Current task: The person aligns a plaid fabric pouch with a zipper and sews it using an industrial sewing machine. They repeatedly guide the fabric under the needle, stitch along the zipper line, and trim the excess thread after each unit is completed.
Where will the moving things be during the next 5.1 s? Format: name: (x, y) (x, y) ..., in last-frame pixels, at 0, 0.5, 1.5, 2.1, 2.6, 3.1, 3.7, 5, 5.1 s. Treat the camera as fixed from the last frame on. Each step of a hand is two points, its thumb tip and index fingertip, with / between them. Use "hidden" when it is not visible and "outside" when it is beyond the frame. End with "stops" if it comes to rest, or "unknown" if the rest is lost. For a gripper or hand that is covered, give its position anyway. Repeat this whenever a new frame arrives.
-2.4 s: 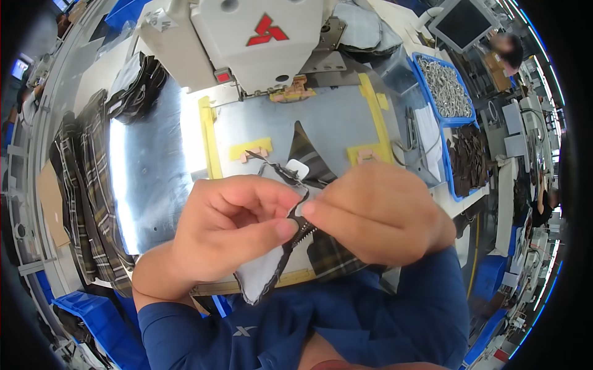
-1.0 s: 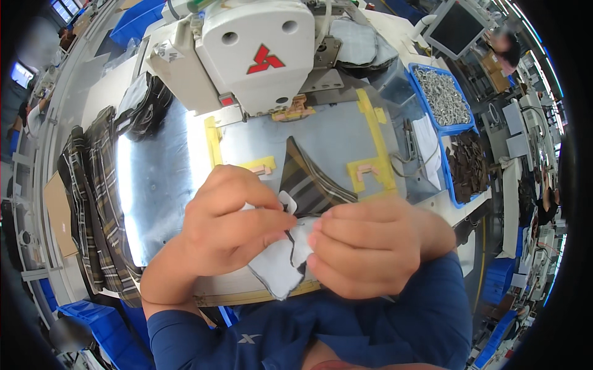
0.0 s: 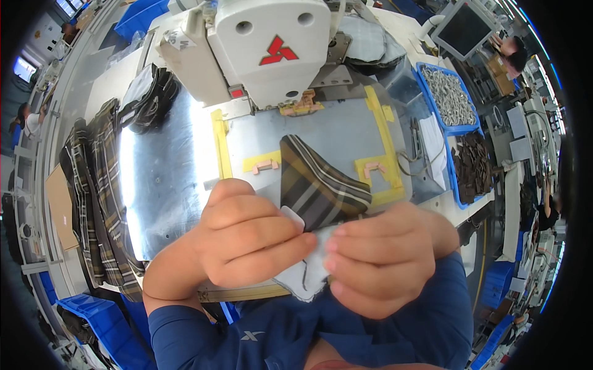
dark zippered pouch panel with plaid lining: (317, 217) (315, 220) (325, 223) (322, 222) (321, 233) (387, 133) (321, 181) (301, 180) (292, 182)
left hand: (293, 236)/(301, 239) (293, 239)/(301, 227) (300, 244)/(300, 229) (299, 234)/(299, 221) (273, 167)/(287, 178) (314, 225)/(326, 207) (240, 208)/(254, 195) (354, 114)/outside (304, 75)/outside
right hand: (343, 280)/(342, 278) (335, 250)/(331, 240) (341, 253)/(338, 249) (338, 252)/(327, 246) (319, 200)/(313, 177) (471, 88)/(447, 56) (456, 103)/(482, 60) (313, 271)/(271, 226) (306, 272)/(266, 232)

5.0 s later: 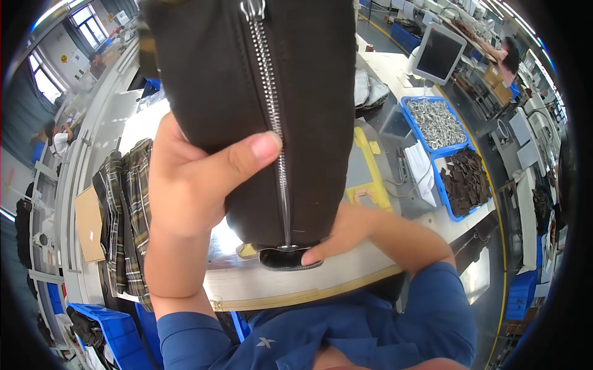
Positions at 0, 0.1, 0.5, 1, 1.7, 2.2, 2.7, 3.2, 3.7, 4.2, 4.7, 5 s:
dark zippered pouch panel with plaid lining: (281, 185) (279, 189) (299, 216) (309, 220) (327, 218) (327, 216) (322, 210) (321, 206) (322, 206) (318, 202) (311, 222) (312, 230)
left hand: (270, 142)/(272, 99) (264, 133)/(265, 93) (284, 160)/(285, 144) (301, 200)/(299, 172) (309, 233)/(317, 217) (305, 237)/(312, 216) (301, 226)/(292, 209) (296, 240)/(316, 235) (298, 238)/(311, 235) (299, 226)/(302, 237) (292, 225)/(298, 226) (296, 235)/(298, 242)
right hand: (304, 264)/(273, 232) (300, 269)/(270, 239) (312, 249)/(299, 221) (311, 186)/(304, 167) (333, 227)/(329, 194) (326, 223)/(318, 188) (317, 210)/(310, 184) (320, 214)/(315, 186) (318, 212)/(314, 185) (312, 207)/(306, 183) (332, 217)/(316, 171) (332, 206)/(321, 192)

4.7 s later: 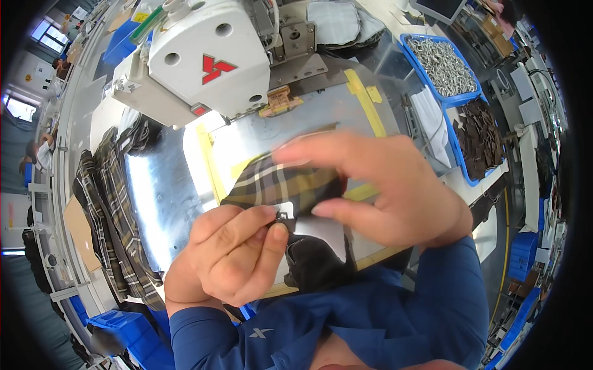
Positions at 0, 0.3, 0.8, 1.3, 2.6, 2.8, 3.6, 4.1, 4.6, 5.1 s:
dark zippered pouch panel with plaid lining: (296, 217) (299, 227) (296, 246) (290, 234) (285, 241) (291, 240) (295, 249) (307, 226) (303, 225) (303, 230)
left hand: (270, 222)/(277, 229) (278, 235)/(281, 248) (280, 229)/(280, 249) (271, 270)/(247, 254) (243, 238)/(231, 237) (261, 246)/(261, 237) (287, 245)/(273, 248) (295, 222)/(279, 169) (294, 207)/(289, 190) (298, 202)/(297, 191)
right hand: (324, 212)/(291, 151) (323, 195)/(303, 185) (317, 241)/(308, 222) (323, 239)/(317, 221) (325, 246)/(318, 237) (323, 250)/(315, 240) (324, 254)/(312, 244) (302, 189)/(297, 172) (313, 198)/(310, 187) (302, 204)/(307, 189)

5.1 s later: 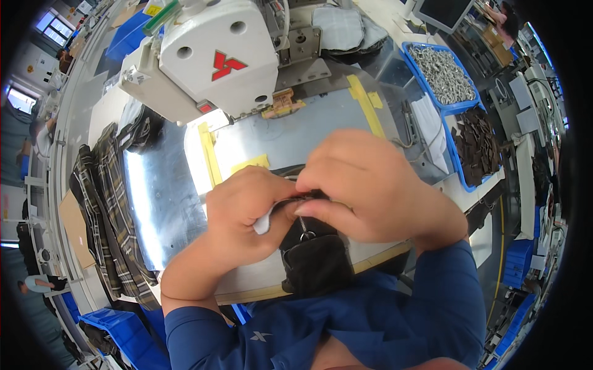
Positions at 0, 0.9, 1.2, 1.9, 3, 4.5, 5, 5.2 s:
dark zippered pouch panel with plaid lining: (306, 229) (306, 214) (317, 208) (315, 197) (310, 188) (309, 191) (308, 186) (305, 187)
left hand: (300, 202)/(300, 191) (289, 140)/(286, 138) (299, 125)/(291, 119) (304, 194)/(286, 131) (311, 198)/(291, 133) (306, 199)/(291, 136) (304, 196)/(291, 131) (300, 195)/(293, 128)
right hand: (306, 203)/(311, 188) (299, 149)/(294, 136) (305, 123)/(312, 130) (297, 124)/(313, 123) (301, 173)/(298, 138) (300, 171)/(296, 138) (339, 229)/(320, 205) (317, 241)/(295, 209)

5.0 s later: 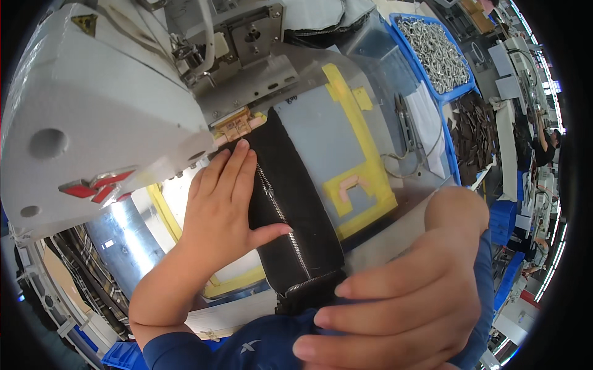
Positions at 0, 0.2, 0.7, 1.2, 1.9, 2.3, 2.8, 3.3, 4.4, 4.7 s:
dark zippered pouch panel with plaid lining: (284, 222) (281, 224) (273, 226) (281, 229) (288, 222) (287, 225) (288, 227) (290, 228) (285, 222) (286, 223)
small brown leather tab: hidden hidden hidden (466, 105) (332, 103) (247, 139) (252, 145) (251, 148) (251, 143) (245, 143)
left hand: (281, 229)/(253, 155) (276, 229)/(255, 152) (265, 224)/(242, 153) (268, 218)/(250, 152) (283, 217)/(260, 158) (285, 218)/(268, 167) (285, 221)/(276, 183) (284, 221)/(277, 182) (272, 214)/(249, 162) (269, 214)/(247, 162)
right hand: (334, 356)/(311, 348) outside/(282, 359) (317, 360)/(313, 336) (466, 105)/(468, 102) (347, 104)/(344, 96) (274, 143)/(255, 132) (278, 163)/(261, 149) (272, 160)/(261, 149) (275, 166)/(264, 155) (277, 169)/(267, 157)

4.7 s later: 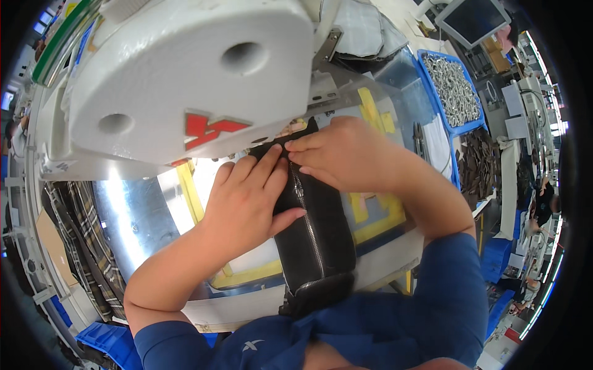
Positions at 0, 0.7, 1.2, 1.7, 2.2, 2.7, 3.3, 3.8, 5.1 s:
dark zippered pouch panel with plaid lining: (309, 222) (295, 229) (289, 231) (291, 231) (290, 230) (302, 221) (311, 221) stops
small brown leather tab: (283, 143) (269, 148) hidden hidden hidden (289, 147) (289, 147) (289, 147) hidden
left hand: (292, 213)/(281, 161) (295, 206)/(266, 164) (289, 208)/(260, 166) (291, 210)/(262, 168) (283, 215)/(260, 160) (290, 213)/(275, 161) (301, 222)/(290, 176) (301, 219)/(292, 169) (302, 220)/(287, 157)
right hand: (308, 172)/(299, 159) (286, 156)/(284, 152) (281, 159)/(277, 153) (285, 165)/(276, 154) (288, 167)/(276, 157) (415, 67)/(416, 70) (434, 73)/(440, 82) (352, 112)/(348, 105) (293, 135)/(301, 132)

